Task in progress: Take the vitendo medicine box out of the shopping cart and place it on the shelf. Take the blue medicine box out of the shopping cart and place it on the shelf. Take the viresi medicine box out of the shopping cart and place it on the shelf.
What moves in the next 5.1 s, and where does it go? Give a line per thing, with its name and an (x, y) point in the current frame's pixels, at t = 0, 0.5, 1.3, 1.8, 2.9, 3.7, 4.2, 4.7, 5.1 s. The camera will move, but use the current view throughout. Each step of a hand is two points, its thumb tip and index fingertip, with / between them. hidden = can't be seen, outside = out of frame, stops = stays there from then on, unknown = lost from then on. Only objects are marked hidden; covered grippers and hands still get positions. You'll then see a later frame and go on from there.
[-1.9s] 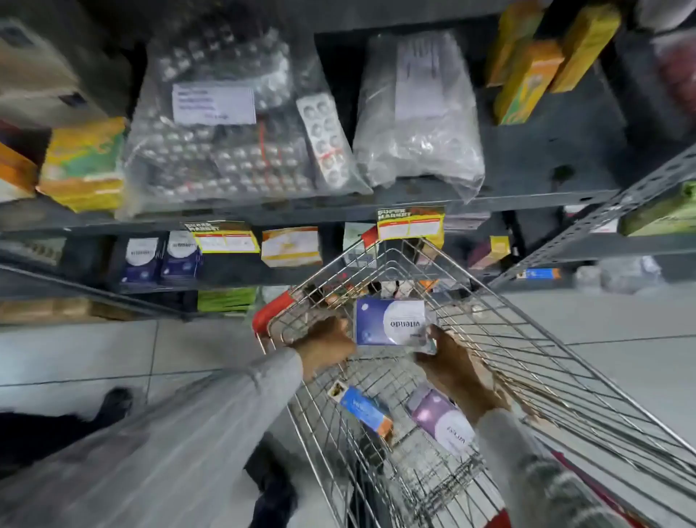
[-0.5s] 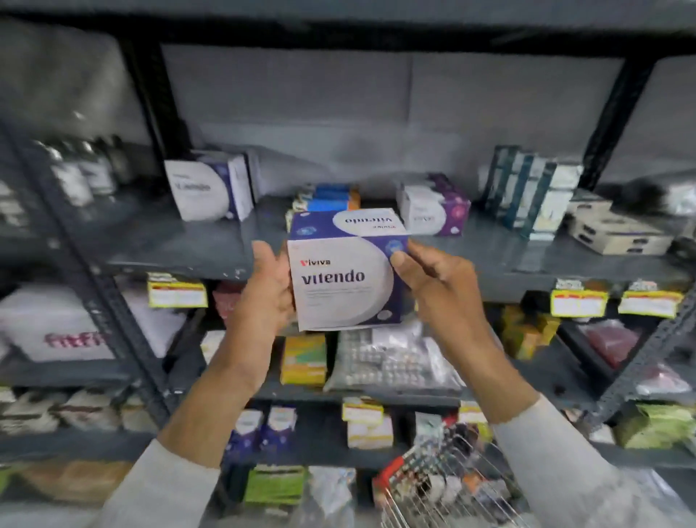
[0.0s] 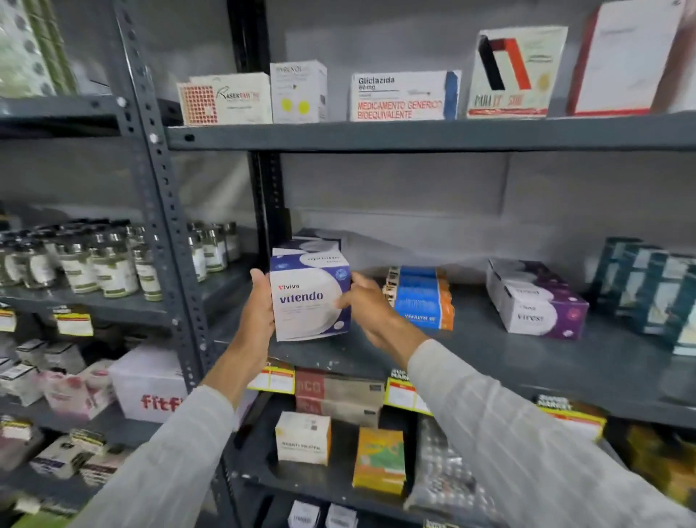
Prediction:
white and navy vitendo box: (311, 295) (295, 299) stops
blue and orange medicine box: outside outside outside outside (533, 366) (421, 336) stops
left hand: (258, 266)/(303, 270) (264, 310)/(259, 298) outside outside (447, 361)/(430, 325) (397, 346)/(384, 334) outside outside outside
right hand: (337, 311)/(328, 285) (361, 334)/(362, 294) outside outside (570, 402)/(573, 364) (459, 349)/(454, 324) outside outside outside

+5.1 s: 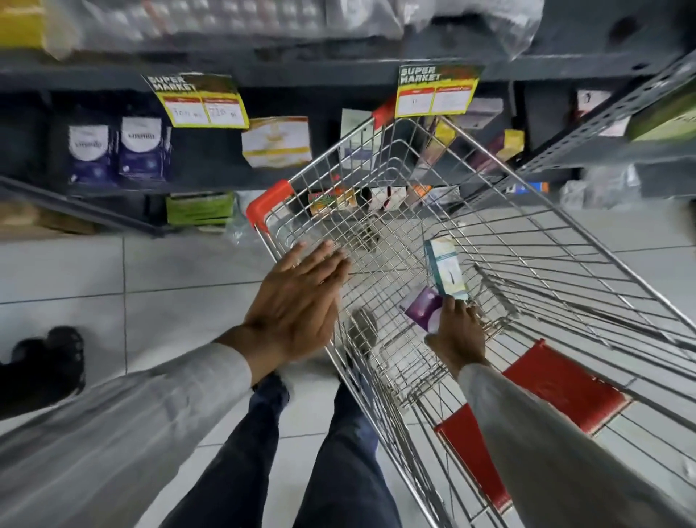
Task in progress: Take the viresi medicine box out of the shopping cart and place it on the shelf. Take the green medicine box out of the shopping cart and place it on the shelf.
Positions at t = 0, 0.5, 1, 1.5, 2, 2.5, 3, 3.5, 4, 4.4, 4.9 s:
white and purple viresi box: (431, 311) (395, 216) hidden hidden hidden hidden hidden hidden hidden hidden hidden
teal green and white medicine box: (446, 268) (446, 268) (446, 268) (446, 268) (446, 268) (453, 268) (437, 260) (434, 171) hidden hidden hidden
left hand: (336, 292)/(344, 257) (239, 161)/(252, 74) unknown
right hand: (429, 340)/(448, 300) (403, 292)/(436, 162) unknown

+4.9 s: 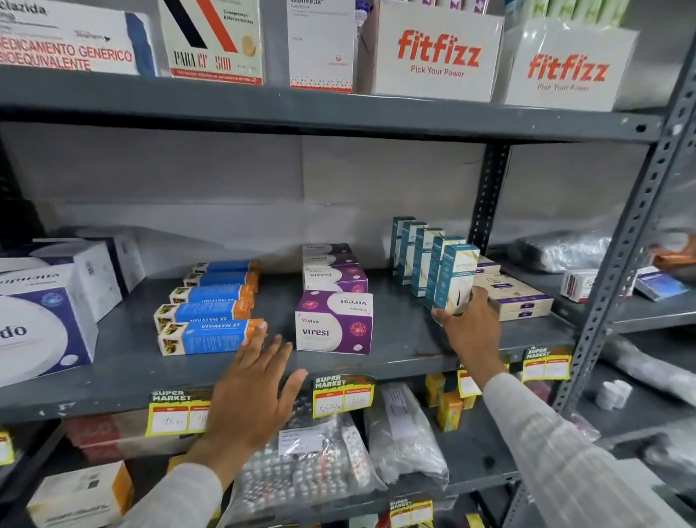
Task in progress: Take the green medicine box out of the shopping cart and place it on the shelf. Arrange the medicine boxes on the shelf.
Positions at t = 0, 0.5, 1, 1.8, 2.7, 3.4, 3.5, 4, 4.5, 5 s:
white and navy vitendo box: (38, 324) (38, 324) (38, 324) (38, 324) (38, 324) (38, 324) (38, 324) (38, 324) (28, 324) (24, 319)
blue and orange medicine box: (211, 337) (211, 337) (211, 337) (211, 337) (211, 337) (191, 340) (193, 340) (186, 342) (178, 343) (178, 343)
white and purple viresi box: (334, 322) (334, 322) (334, 322) (347, 317) (334, 317) (346, 317) stops
left hand: (301, 370)/(285, 348) (301, 371)/(284, 349) (276, 380)/(270, 352) (225, 383)/(224, 368) (127, 380)/(126, 367) (103, 387)/(107, 368) (105, 387)/(106, 368) (60, 379)/(71, 360) outside outside
right hand: (431, 311)/(465, 295) (442, 316)/(471, 300) (436, 298)/(453, 283) (358, 318)/(359, 296) (314, 305)/(310, 283) (226, 344)/(225, 323) (227, 345)/(226, 323) (205, 342)/(215, 315) outside outside

